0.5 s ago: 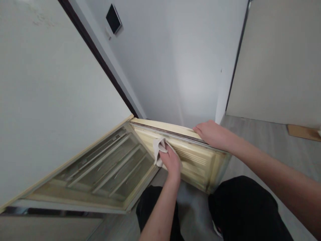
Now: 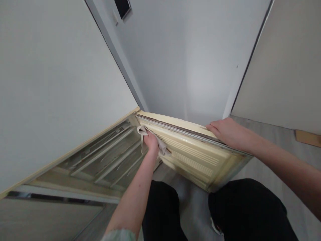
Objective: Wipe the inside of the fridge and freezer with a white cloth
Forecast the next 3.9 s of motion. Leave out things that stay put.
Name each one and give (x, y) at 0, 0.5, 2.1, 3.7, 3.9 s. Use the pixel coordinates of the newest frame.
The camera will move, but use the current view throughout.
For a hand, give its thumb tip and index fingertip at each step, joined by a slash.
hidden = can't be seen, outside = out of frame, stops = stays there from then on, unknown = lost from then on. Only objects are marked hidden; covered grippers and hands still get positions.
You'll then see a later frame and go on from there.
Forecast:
white cloth: (169, 149) (169, 152) (172, 160) hidden (163, 155)
cream ribbed freezer door: (190, 151) (191, 149) (183, 146) (189, 146) (190, 143)
right hand: (209, 128)/(210, 136) (210, 125)/(212, 134) (209, 127)/(211, 132) (210, 124)/(216, 131) (213, 123)/(219, 126)

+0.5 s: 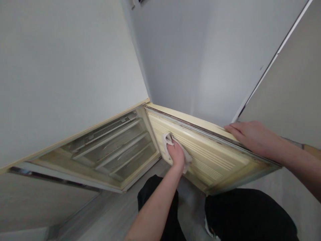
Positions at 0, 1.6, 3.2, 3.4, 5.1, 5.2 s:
white cloth: (175, 149) (177, 158) hidden (166, 152) hidden hidden
cream ribbed freezer door: (201, 151) (194, 146) (198, 147) (199, 144) (191, 138) (191, 138)
left hand: (173, 138)/(173, 135) (192, 157)/(186, 151) unknown
right hand: (228, 128)/(227, 138) (226, 129)/(225, 135) (229, 126)/(231, 135) (231, 126)/(234, 131) stops

